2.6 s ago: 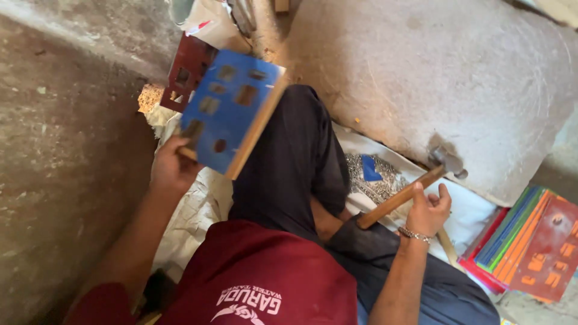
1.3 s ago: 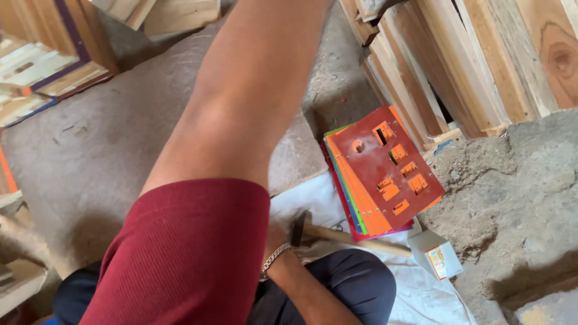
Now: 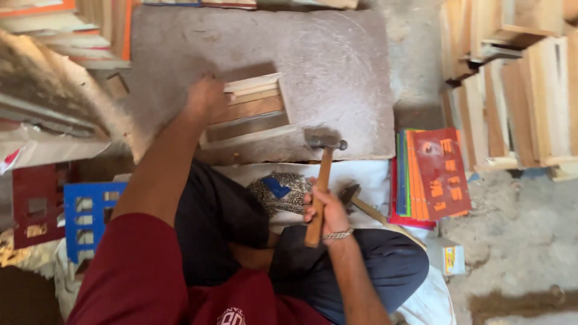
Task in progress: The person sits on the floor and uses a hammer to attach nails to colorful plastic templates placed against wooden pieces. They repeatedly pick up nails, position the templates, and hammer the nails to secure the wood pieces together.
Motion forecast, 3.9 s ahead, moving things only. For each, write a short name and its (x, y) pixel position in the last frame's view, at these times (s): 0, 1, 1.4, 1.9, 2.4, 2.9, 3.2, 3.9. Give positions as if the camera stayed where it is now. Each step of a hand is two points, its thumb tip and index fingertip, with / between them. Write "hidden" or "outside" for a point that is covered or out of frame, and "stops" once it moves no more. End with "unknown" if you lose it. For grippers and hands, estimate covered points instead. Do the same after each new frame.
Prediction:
ball-peen hammer with wooden handle: (322, 179) (327, 121) (314, 157) (265, 123) (345, 159) stops
open wooden box frame: (246, 110) (263, 105) (260, 97) (303, 101) (276, 119) (254, 124) (258, 125) (259, 126)
red cut-out template: (443, 172) (443, 172) (443, 172) (443, 172) (443, 172) (443, 172) (441, 172) (398, 141)
left hand: (235, 95)/(228, 82) (246, 107)/(249, 96) (232, 122)/(195, 76) (263, 112)/(253, 97) (249, 117)/(245, 117) (251, 161)/(252, 147) (252, 155)/(257, 149) (234, 130)/(226, 119)
right hand: (317, 189)/(313, 182) (321, 159)/(344, 127) (302, 196)/(324, 167) (269, 162)/(282, 134) (324, 181)/(355, 161) (410, 186)/(414, 187) (419, 194)/(429, 194) (378, 183)/(385, 178)

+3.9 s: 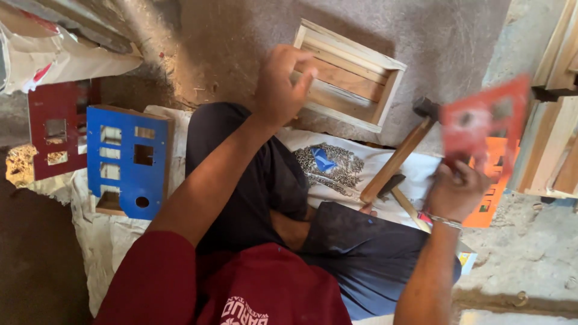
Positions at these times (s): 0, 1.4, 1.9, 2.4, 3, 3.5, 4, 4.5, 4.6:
ball-peen hammer with wooden handle: (403, 149) (403, 149) (403, 149) (403, 149) (403, 149) (412, 140) (425, 154) (422, 144) (425, 146)
red cut-out template: (485, 126) (351, 78) (346, 80) (352, 77) (345, 82) (349, 76) stops
small blue plastic scrap: (322, 160) (322, 160) (322, 160) (322, 160) (322, 160) (339, 169) (164, 122) hidden hidden
left hand: (311, 73)/(305, 56) (308, 28)/(308, 23) (303, 31)/(307, 21) (299, 52)/(301, 50) (300, 63)/(293, 59) (333, 162)/(332, 159) (236, 164)/(226, 156) (344, 177)/(341, 175) (347, 177)/(345, 175)
right hand: (443, 168)/(454, 165) (363, 130)/(380, 114) (363, 133)/(378, 114) (380, 117)/(389, 105) (388, 131)/(411, 119) (374, 171)/(393, 164) (416, 170)/(403, 160) (412, 164)/(398, 156) (412, 164)/(398, 156)

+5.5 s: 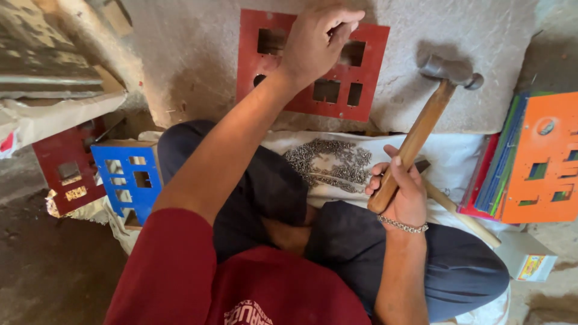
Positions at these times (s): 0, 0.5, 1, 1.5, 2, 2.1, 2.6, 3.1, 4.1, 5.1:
ball-peen hammer with wooden handle: (423, 126) (422, 121) (390, 84) (377, 79) (379, 76) (428, 61) (411, 67) (411, 147) (408, 164) (340, 169)
left hand: (348, 23)/(357, 16) (354, 33)/(357, 29) (351, 35)/(345, 2) (350, 34)/outside (346, 35)/outside (341, 35)/outside (332, 38)/(327, 13) (342, 24)/(336, 10) (325, 180)/(323, 179) (339, 178)/(337, 181)
right hand: (399, 159)/(389, 147) (392, 158)/(423, 133) (371, 140)/(397, 108) (369, 136)/(392, 102) (372, 135)/(396, 100) (402, 139)/(440, 107) (377, 134)/(405, 108) (379, 182)/(420, 160) (392, 179)/(424, 159) (248, 118)/(250, 102)

